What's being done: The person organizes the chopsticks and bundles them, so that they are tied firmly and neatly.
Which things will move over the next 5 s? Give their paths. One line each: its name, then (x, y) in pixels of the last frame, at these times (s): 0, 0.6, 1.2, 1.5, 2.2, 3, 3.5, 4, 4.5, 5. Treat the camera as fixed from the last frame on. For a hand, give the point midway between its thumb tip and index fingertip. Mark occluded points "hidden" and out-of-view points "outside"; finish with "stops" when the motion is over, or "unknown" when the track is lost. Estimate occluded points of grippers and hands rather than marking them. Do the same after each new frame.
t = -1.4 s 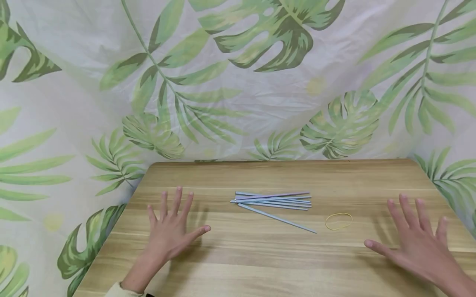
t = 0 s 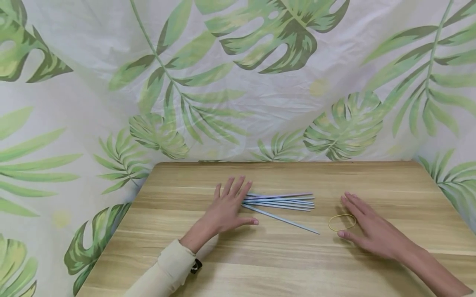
left hand: (246, 200) (257, 201) (256, 201) (256, 201) (255, 201) (253, 200) (254, 202) (253, 205) stops
right hand: (330, 212) (328, 211) (331, 212) (328, 211) (306, 208) (297, 207) (295, 206) (293, 208) (290, 209) (290, 210)

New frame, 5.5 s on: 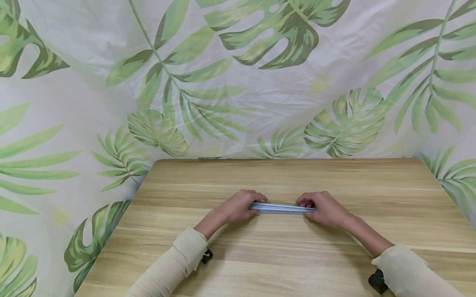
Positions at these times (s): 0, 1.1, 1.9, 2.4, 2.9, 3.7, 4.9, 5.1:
bunch of light blue chopsticks: (281, 208) (281, 210) (281, 210) (281, 207) (283, 203) (284, 204) (284, 199) (284, 200)
left hand: (255, 205) (256, 207) (255, 208) (254, 206) (254, 201) (255, 203) (261, 193) (264, 199)

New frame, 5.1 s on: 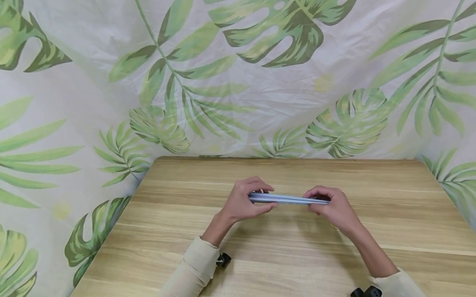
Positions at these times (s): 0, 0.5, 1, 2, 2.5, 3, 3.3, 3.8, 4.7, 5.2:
left hand: (265, 198) (259, 202) (259, 202) (250, 196) (252, 198) stops
right hand: (296, 201) (293, 203) (291, 205) (302, 189) (298, 192) (296, 193) (294, 194) (298, 191) (316, 197) (331, 206)

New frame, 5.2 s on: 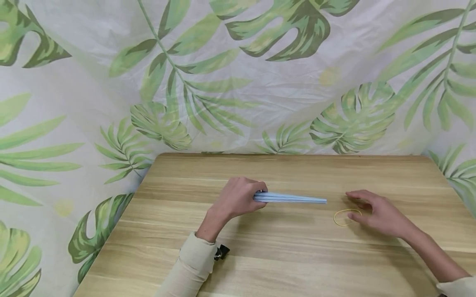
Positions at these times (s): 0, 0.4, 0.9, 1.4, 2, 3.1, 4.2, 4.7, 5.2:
yellow rubber band: (347, 217) (347, 217) (348, 218) (348, 219) (347, 219) (335, 205) (330, 206) (325, 208) (320, 215)
right hand: (336, 204) (336, 208) (337, 209) (340, 210) (338, 207) (317, 192) (310, 204) (307, 208) (298, 218)

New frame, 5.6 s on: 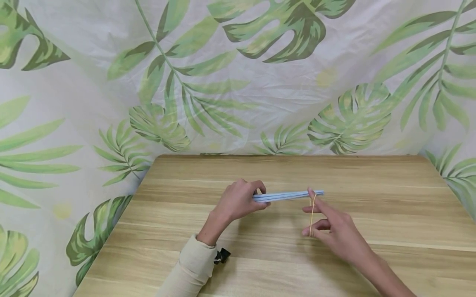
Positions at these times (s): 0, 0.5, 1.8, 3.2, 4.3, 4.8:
bunch of light blue chopsticks: (282, 196) (283, 187) (286, 199) (287, 196) (283, 188) (283, 186)
yellow rubber band: (312, 214) (314, 205) (330, 206) (322, 205) (316, 201) (314, 202)
right hand: (296, 209) (300, 204) (312, 196) (312, 202) (304, 213) (298, 210)

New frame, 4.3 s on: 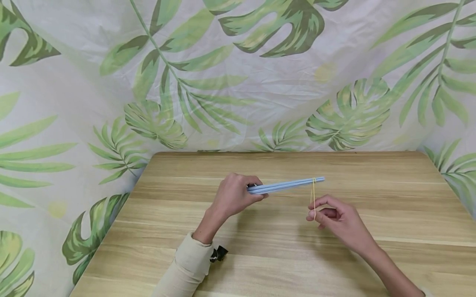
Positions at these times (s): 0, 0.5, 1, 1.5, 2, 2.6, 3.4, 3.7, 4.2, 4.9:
bunch of light blue chopsticks: (280, 186) (281, 184) (281, 182) (285, 189) (283, 192) (283, 196) stops
yellow rubber band: (314, 198) (312, 199) (318, 197) (314, 204) (328, 202) (324, 204) (321, 203) (321, 196) (318, 195) (308, 198)
right hand: (302, 210) (296, 208) (306, 198) (302, 199) (311, 194) (307, 200) (310, 198) (312, 197) (310, 194) (299, 198)

